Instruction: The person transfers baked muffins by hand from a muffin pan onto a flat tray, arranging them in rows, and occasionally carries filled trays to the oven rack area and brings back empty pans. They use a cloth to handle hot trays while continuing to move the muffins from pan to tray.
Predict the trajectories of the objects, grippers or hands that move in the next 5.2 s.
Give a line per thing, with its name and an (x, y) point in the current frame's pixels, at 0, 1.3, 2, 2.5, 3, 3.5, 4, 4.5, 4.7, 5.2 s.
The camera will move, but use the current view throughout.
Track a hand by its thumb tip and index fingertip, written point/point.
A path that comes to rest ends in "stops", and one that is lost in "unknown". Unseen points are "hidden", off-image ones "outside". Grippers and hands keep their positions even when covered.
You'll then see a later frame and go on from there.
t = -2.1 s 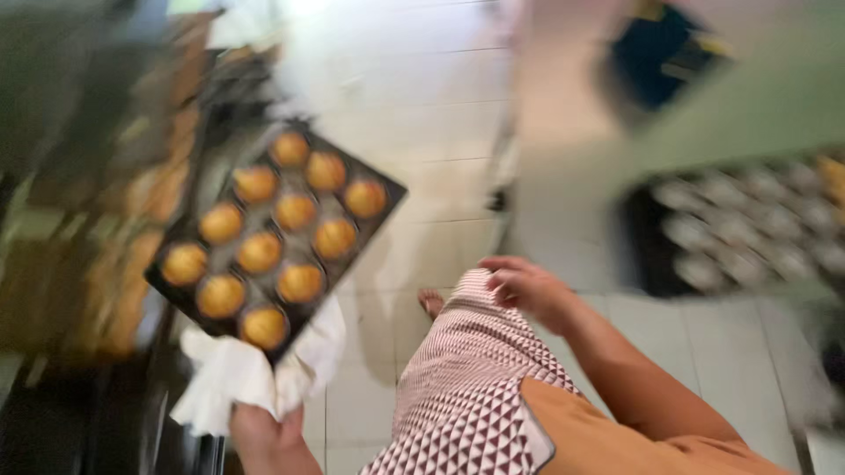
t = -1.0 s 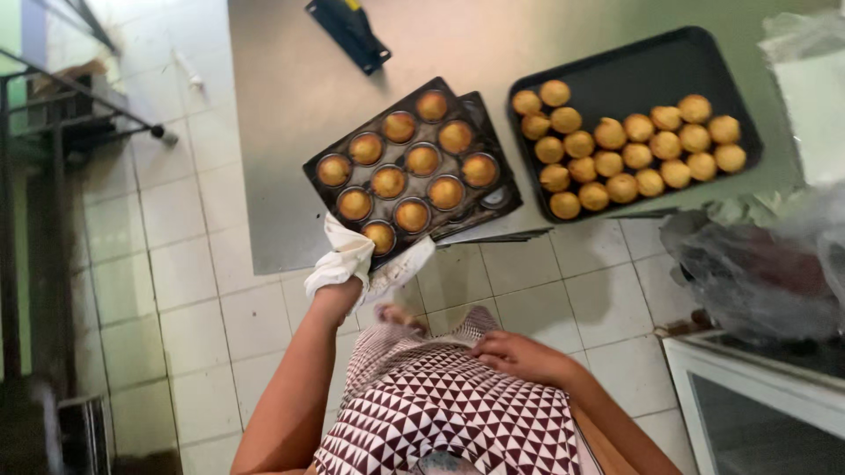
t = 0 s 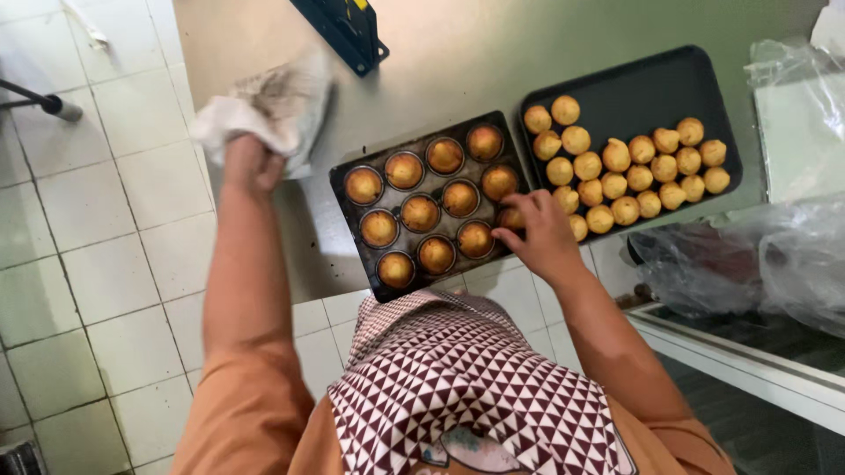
golden muffin: (511, 219) (603, 132) stops
golden muffin: (499, 183) (577, 104) (597, 111) (611, 115) (631, 125) stops
golden muffin: (485, 142) (547, 109) (586, 111) (593, 102) stops
golden muffin: (475, 239) (475, 239) (475, 239) (475, 239) (475, 228) (440, 249) (505, 219) (650, 109) (638, 120) (654, 114)
golden muffin: (459, 198) (459, 198) (459, 198) (459, 198) (455, 194) (545, 133) (627, 77) (691, 82) (676, 84) (623, 94)
golden muffin: (445, 156) (445, 156) (445, 156) (445, 156) (445, 156) (434, 149) (647, 77) (624, 94) (616, 101) (616, 101)
left hand: (263, 115)/(263, 100) (541, 135)/(531, 103) (572, 148)/(568, 103) (536, 196)/(531, 161) (481, 237)/(465, 214) (451, 252)/(427, 233) (501, 225)/(474, 201) (635, 127)/(628, 108) (625, 141)/(615, 117) (548, 186)/(544, 163)
right hand: (499, 236)/(513, 204) (551, 117)/(562, 95) (604, 108)/(598, 100) (601, 135)/(599, 102) (457, 191)/(451, 168) (434, 156)/(430, 123) (598, 80)/(614, 60) (649, 97)/(651, 73) (633, 102)/(643, 73) (601, 110)/(603, 81)

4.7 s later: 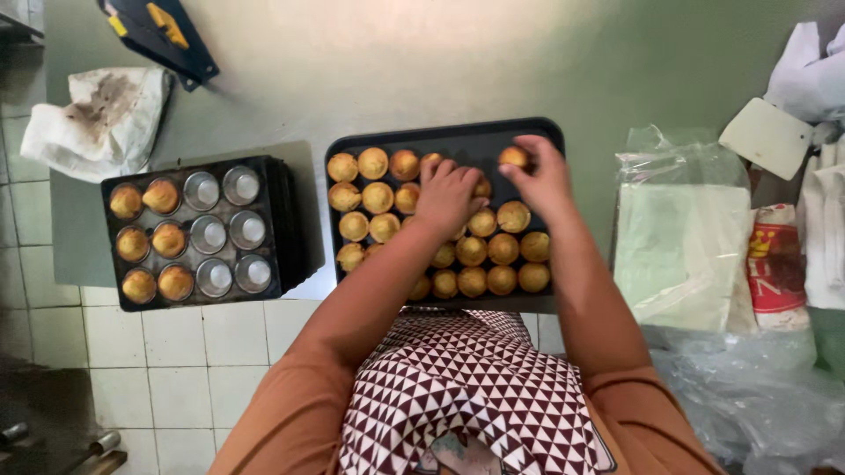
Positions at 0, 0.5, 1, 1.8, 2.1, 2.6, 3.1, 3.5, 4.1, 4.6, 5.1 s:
golden muffin: (514, 158) (466, 156) (455, 156) stops
golden muffin: (139, 286) (139, 286) (161, 270) (141, 262) (326, 213) (508, 193) (510, 188) hidden hidden hidden (504, 187)
golden muffin: (161, 195) (161, 195) (159, 193) (235, 194) (548, 156) (552, 207) (534, 215) stops
golden muffin: (168, 239) (168, 239) (168, 239) (461, 185) (570, 164) (570, 215) (549, 167) (488, 153) stops
golden muffin: (176, 282) (176, 282) (176, 282) (176, 282) (176, 282) (176, 282) (176, 282) (176, 282) (193, 261) (139, 329) (140, 304)
golden muffin: (125, 201) (125, 201) (125, 201) (125, 201) (125, 201) (125, 201) (125, 201) (125, 201) (122, 193) (150, 202) (177, 211)
golden muffin: (132, 244) (132, 244) (132, 244) (132, 244) (132, 244) (132, 244) (132, 244) (132, 244) (132, 244) (141, 234) (153, 223)
left hand: (487, 203)/(480, 175) (340, 239)/(329, 216) (202, 262)/(172, 258) (174, 261)/(141, 248) (352, 230)/(335, 195) (515, 213)/(512, 176) (501, 214)/(509, 173) (381, 254)/(376, 224) (234, 256)/(201, 246) (179, 314)/(149, 323) (169, 297)/(136, 309)
right hand: (498, 163)/(516, 132) (471, 163)/(476, 133) (221, 181)/(203, 159) (263, 209)/(256, 171) (549, 169)/(574, 138) (544, 226)/(556, 194) (529, 172)/(544, 144) (479, 164)/(495, 127) (169, 184)/(141, 166) (193, 227)/(180, 204) (190, 230)/(174, 205)

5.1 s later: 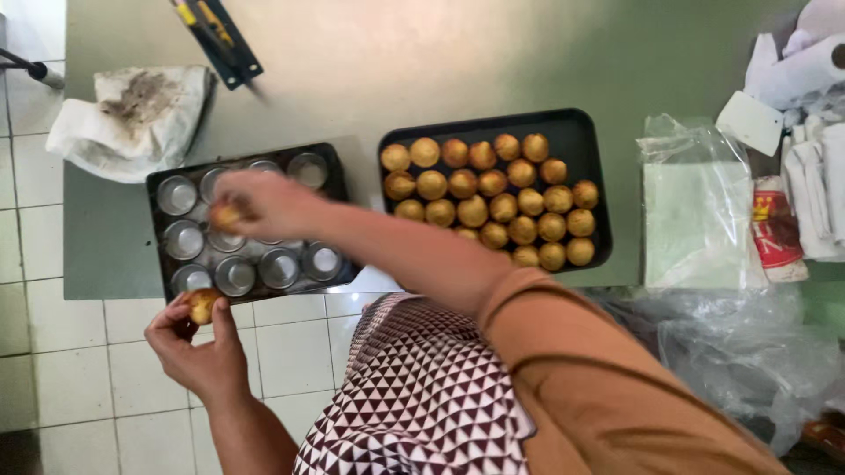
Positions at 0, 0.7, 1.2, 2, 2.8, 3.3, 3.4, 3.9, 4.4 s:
stained white cloth: (132, 119) (132, 119) (132, 119) (132, 119) (132, 119) (194, 122) (177, 119) outside outside
golden muffin: (202, 306) (574, 136) (560, 140) hidden hidden hidden hidden hidden hidden
golden muffin: (235, 208) (571, 173) (577, 183) stops
golden muffin: (223, 216) (608, 164) (586, 135) hidden hidden hidden hidden hidden hidden
left hand: (224, 301)/(190, 314) (562, 160)/(559, 128) (552, 157)/(543, 131) (526, 174)/(514, 130) (203, 434)/(176, 426) (140, 405)/(130, 392) (104, 390)/(89, 378) outside outside
right hand: (243, 230)/(228, 204) (571, 178)/(581, 155) (553, 156)/(563, 119) (542, 158)/(541, 119) (219, 118)/(208, 95) (176, 95)/(183, 62) (160, 95)/(168, 63) outside outside

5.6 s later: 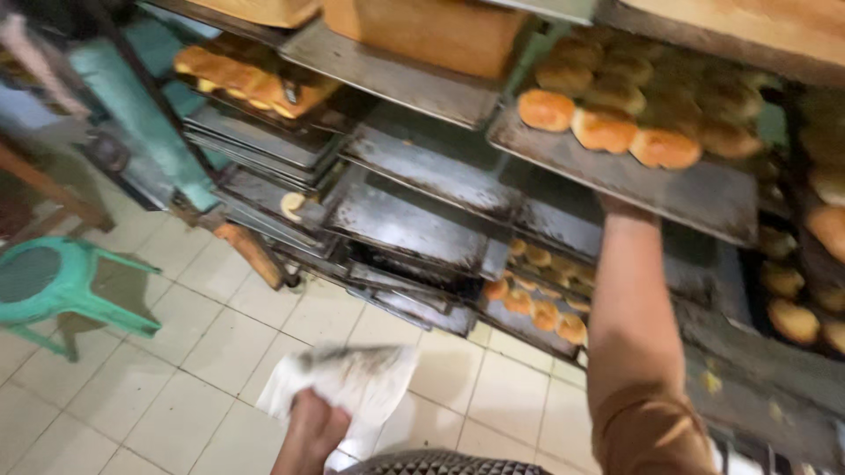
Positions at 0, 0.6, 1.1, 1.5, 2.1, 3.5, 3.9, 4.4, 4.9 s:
stained white cloth: (343, 385) (522, 296) (474, 316) (439, 469) outside outside outside stops
dark twelve-cup muffin pan: hidden (620, 262) (608, 319) outside outside outside stops
golden muffin: hidden (684, 324) (667, 401) outside hidden outside hidden hidden hidden
golden muffin: hidden (707, 256) (725, 338) outside hidden hidden hidden hidden hidden
golden muffin: hidden (699, 290) (703, 375) outside hidden hidden hidden hidden hidden
golden muffin: hidden (647, 265) (641, 336) outside outside outside stops
golden muffin: hidden (654, 232) (665, 298) outside outside outside stops
golden muffin: hidden (637, 302) (614, 377) outside outside outside stops
left hand: (319, 372)/(347, 357) (514, 264)/(533, 263) (478, 295)/(495, 297) (455, 463)/outside outside outside outside outside outside
right hand: (624, 139)/(622, 129) (568, 348)/(573, 317) outside outside outside outside unknown

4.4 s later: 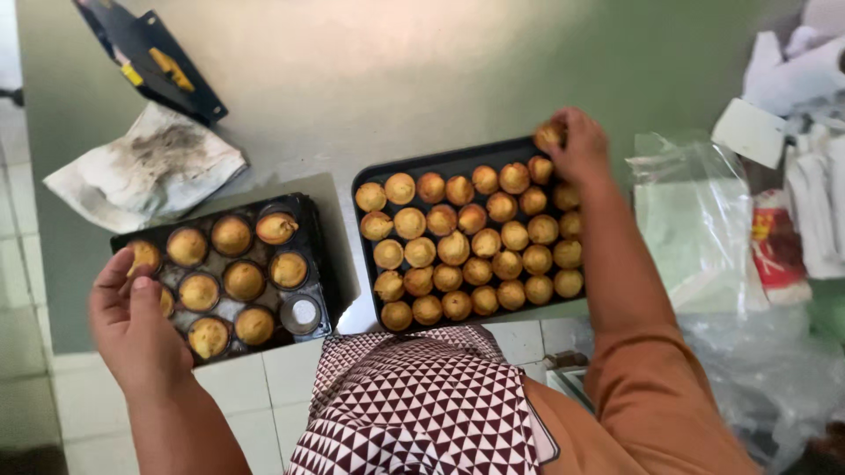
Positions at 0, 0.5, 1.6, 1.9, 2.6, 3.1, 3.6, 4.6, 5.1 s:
golden muffin: (276, 228) (276, 228) (279, 232) (283, 231) (318, 236) (520, 140) (521, 151) stops
golden muffin: (288, 269) (288, 269) (288, 269) (288, 269) (288, 269) (288, 269) (288, 269) (287, 271) (501, 135)
golden muffin: (243, 280) (243, 280) (243, 280) (243, 280) (243, 280) (243, 280) (243, 280) (261, 270) (392, 196)
left hand: (141, 279)/(121, 258) (190, 300)/(172, 278) (312, 239)/(296, 198) (314, 242)/(296, 199) (342, 248)/(322, 204) (422, 217)/(415, 174) (511, 160)/(513, 133) (287, 271)/(256, 257) (405, 209)/(385, 175)
right hand: (547, 139)/(557, 113) (542, 124)/(543, 98) (315, 231)/(305, 219) (321, 227)/(320, 218) (352, 244)/(353, 212) (519, 152)/(525, 126) (550, 153)/(540, 138) (305, 274)/(291, 253) (500, 143)/(503, 119)

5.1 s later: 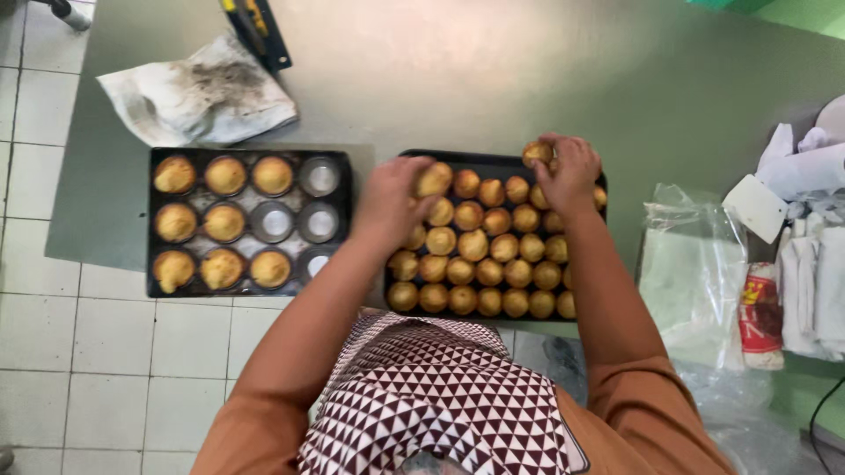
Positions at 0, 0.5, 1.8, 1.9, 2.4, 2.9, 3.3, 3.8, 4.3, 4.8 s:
golden muffin: (537, 154) (524, 174) (535, 172) stops
golden muffin: (433, 179) (493, 172) (505, 172) stops
golden muffin: (272, 175) (272, 175) (327, 155) (409, 144) (480, 154) (460, 155) (435, 163) (446, 161) (442, 169) (442, 169)
golden muffin: (269, 268) (269, 268) (271, 274) (280, 263) (463, 182) (454, 184) (446, 185) (436, 187) (428, 194) (428, 194)
left hand: (436, 198)/(427, 161) (493, 190)/(484, 164) (288, 286)/(270, 247) (299, 275)/(275, 235) (470, 193)/(463, 165) (460, 170)/(448, 133) (435, 193)/(429, 179) (428, 212)/(431, 183) (307, 334)/(307, 302) (172, 319)/(138, 292)
right hand: (532, 164)/(541, 142) (520, 186)/(523, 167) (350, 178)/(337, 134) (414, 157)/(415, 123) (485, 166)/(480, 139) (460, 168)/(458, 134) (431, 168)/(431, 146) (447, 154)/(443, 138) (367, 316)/(361, 315) (377, 348)/(372, 325)

